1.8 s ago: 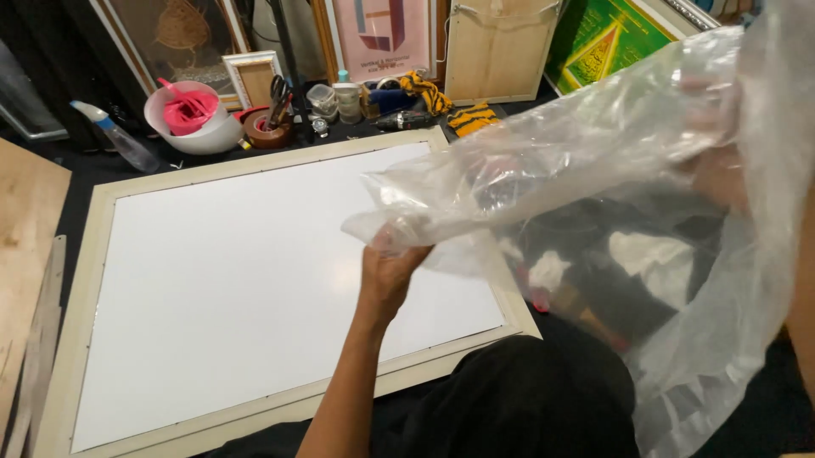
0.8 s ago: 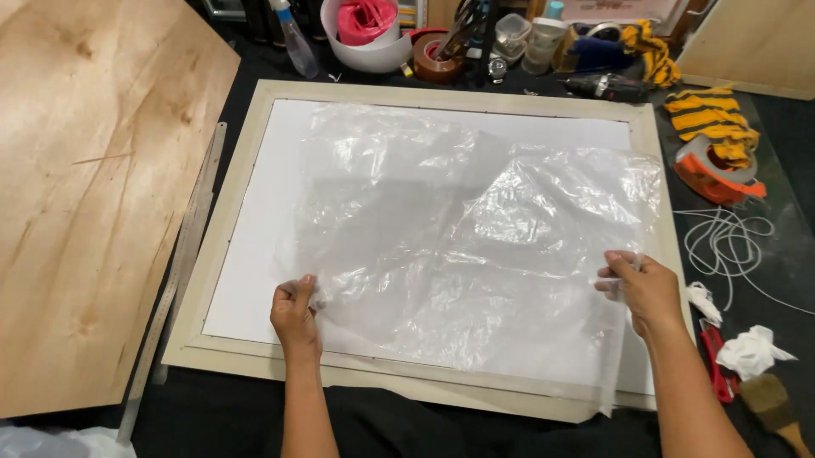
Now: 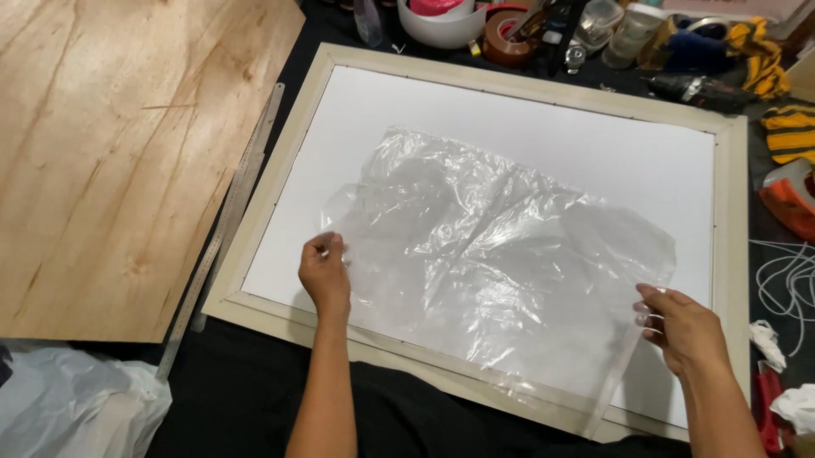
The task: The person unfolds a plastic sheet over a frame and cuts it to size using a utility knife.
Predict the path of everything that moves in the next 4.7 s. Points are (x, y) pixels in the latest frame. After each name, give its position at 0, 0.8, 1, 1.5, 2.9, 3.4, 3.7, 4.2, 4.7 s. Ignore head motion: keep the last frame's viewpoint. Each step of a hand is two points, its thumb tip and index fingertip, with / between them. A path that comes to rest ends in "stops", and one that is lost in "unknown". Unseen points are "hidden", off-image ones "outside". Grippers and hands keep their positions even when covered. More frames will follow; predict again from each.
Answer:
clear plastic sheet: (490, 267) (479, 233) (471, 235) (473, 233) outside outside outside outside outside
left hand: (336, 232)/(335, 232) (366, 304)/(363, 301) (352, 300)/(351, 293) (343, 296)/(348, 295) (396, 400)/(398, 397) (428, 403)/(421, 409) outside (581, 380)/(557, 383) (585, 361)/(563, 369)
right hand: (642, 289)/(638, 289) (517, 360)/(510, 357) (515, 372)/(510, 373) (507, 369)/(500, 374) outside unknown

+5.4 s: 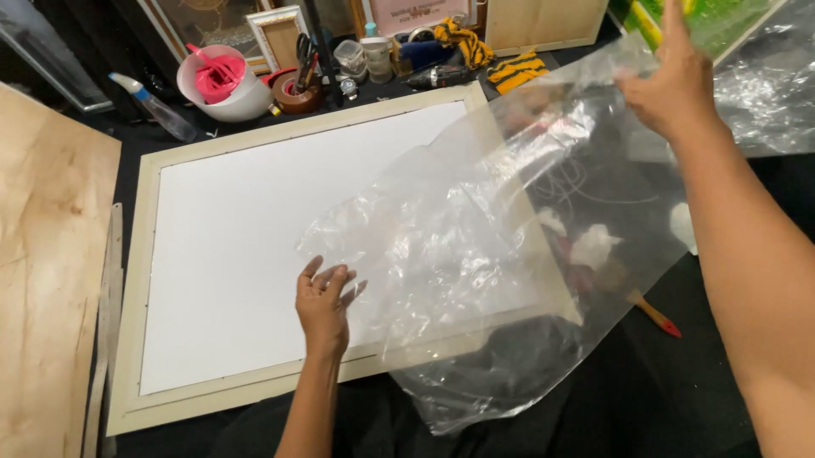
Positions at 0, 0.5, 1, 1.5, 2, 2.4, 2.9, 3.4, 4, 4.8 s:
clear plastic sheet: (497, 242) (469, 239) (459, 233) (447, 228) (445, 231) (435, 230) (432, 233) (332, 273) (273, 299) (290, 285)
red utility knife: (568, 257) (568, 257) (568, 257) (568, 257) (570, 254) (600, 259) (578, 198) (509, 209) (393, 232) (403, 159)
left hand: (341, 267)/(324, 258) (355, 297)/(351, 305) (353, 299)/(354, 308) (334, 291)/(321, 291) (339, 285)/(340, 289) (320, 272)/(324, 277) (316, 288)/(319, 291) (175, 317)/(181, 321) (160, 356)/(161, 362) (210, 385)/(213, 385)
right hand: (628, 70)/(663, 26) (539, 256)/(566, 251) (546, 247)/(546, 244) (629, 274)/(623, 270) (575, 271)/(585, 255) (604, 280)/(611, 274) (560, 203)/(553, 206) (488, 216)/(495, 224) (389, 248)/(410, 246) (408, 173)/(415, 174)

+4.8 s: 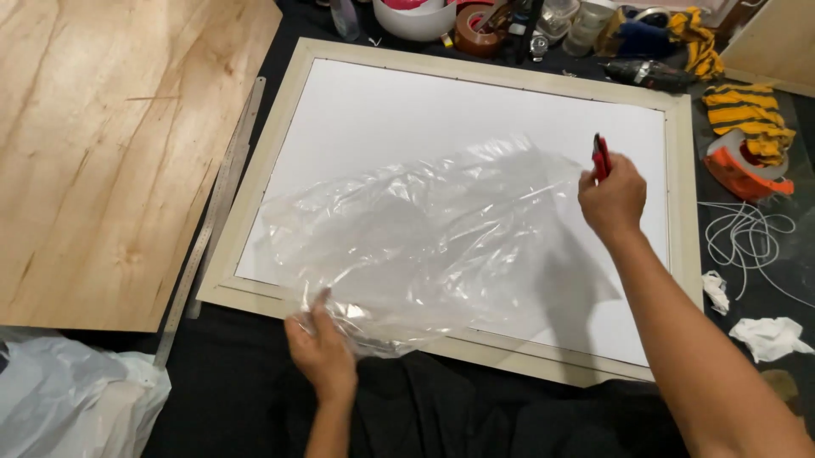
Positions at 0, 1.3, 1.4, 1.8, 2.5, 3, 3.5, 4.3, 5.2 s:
clear plastic sheet: (427, 242) (473, 205) (476, 202) (479, 201) (479, 199) (478, 196) (480, 202) (693, 312) (661, 331)
red utility knife: (601, 159) (577, 302) (575, 303) (579, 305) (561, 320) (579, 319) (590, 317) outside outside
left hand: (322, 308)/(322, 309) (484, 321)/(493, 319) (484, 320)/(494, 317) (477, 312)/(484, 311) (477, 312)/(489, 312) (477, 312)/(489, 314) (473, 306)/(482, 310) (492, 329)/(491, 324) (523, 359)/(506, 342)
right hand: (591, 175)/(599, 179) (536, 307)/(548, 300) (538, 309)/(549, 303) (552, 312)/(558, 309) (526, 324)/(546, 327) (555, 323)/(556, 330) (572, 323)/(571, 320) outside outside

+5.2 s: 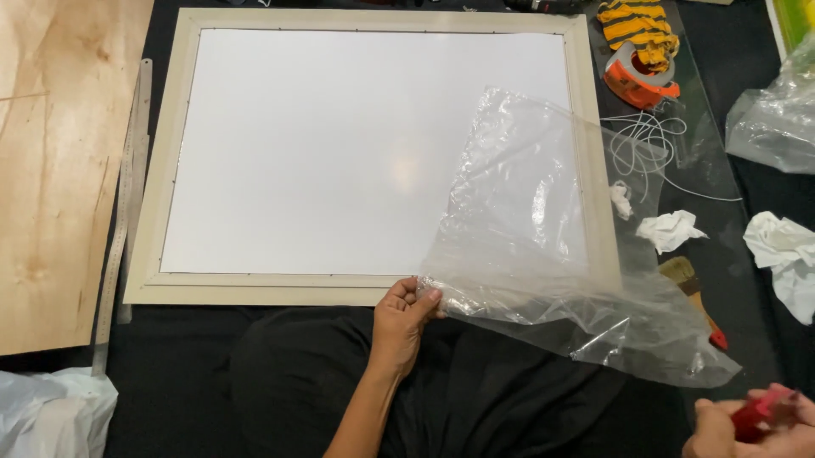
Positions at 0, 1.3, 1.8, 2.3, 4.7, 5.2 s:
clear plastic sheet: (554, 242) (553, 240) (545, 247) (544, 245) hidden (540, 193)
red utility knife: (762, 415) (571, 389) (570, 374) (579, 388) hidden hidden
left hand: (438, 292)/(424, 281) (504, 357)/(509, 355) (515, 382)/(514, 364) (502, 362)/(490, 352) unknown
right hand: (703, 393)/(780, 384) (546, 379)/(544, 374) (538, 363)/(540, 369) (551, 373)/(549, 373) unknown

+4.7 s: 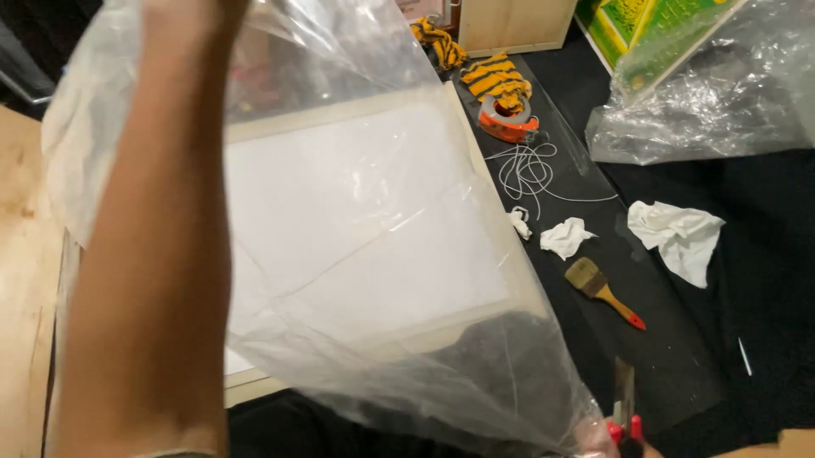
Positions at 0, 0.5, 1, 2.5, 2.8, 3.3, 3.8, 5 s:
clear plastic sheet: hidden (431, 246) (415, 262) (443, 286) (454, 282) (451, 280) (441, 287) (446, 281)
red utility knife: hidden hidden (541, 377) (584, 446) outside outside outside outside

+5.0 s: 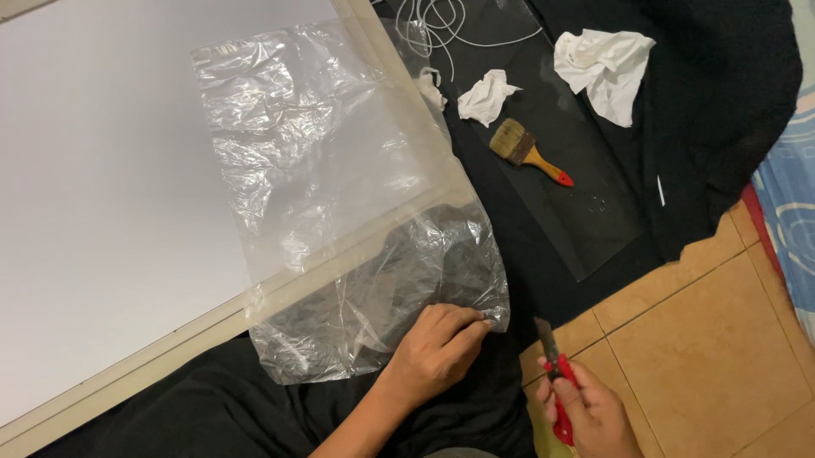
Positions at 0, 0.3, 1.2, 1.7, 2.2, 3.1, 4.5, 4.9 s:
red utility knife: (558, 379) (561, 356) (505, 373) (502, 360) (518, 367) (524, 363) (507, 354) (519, 365)
left hand: (481, 326)/(484, 326) (482, 330)/(485, 326) (487, 339)/(492, 335) (496, 320)/(471, 251) (504, 332)/(470, 248) (512, 342)/(472, 247) (493, 311)/(484, 251) (494, 315)/(481, 251)
right hand: (557, 376)/(540, 363) (565, 345)/(545, 363) (493, 384)/(505, 352) (491, 370)/(498, 351) (508, 374)/(516, 347) (510, 364)/(525, 336) (493, 360)/(504, 347) (504, 370)/(518, 360)

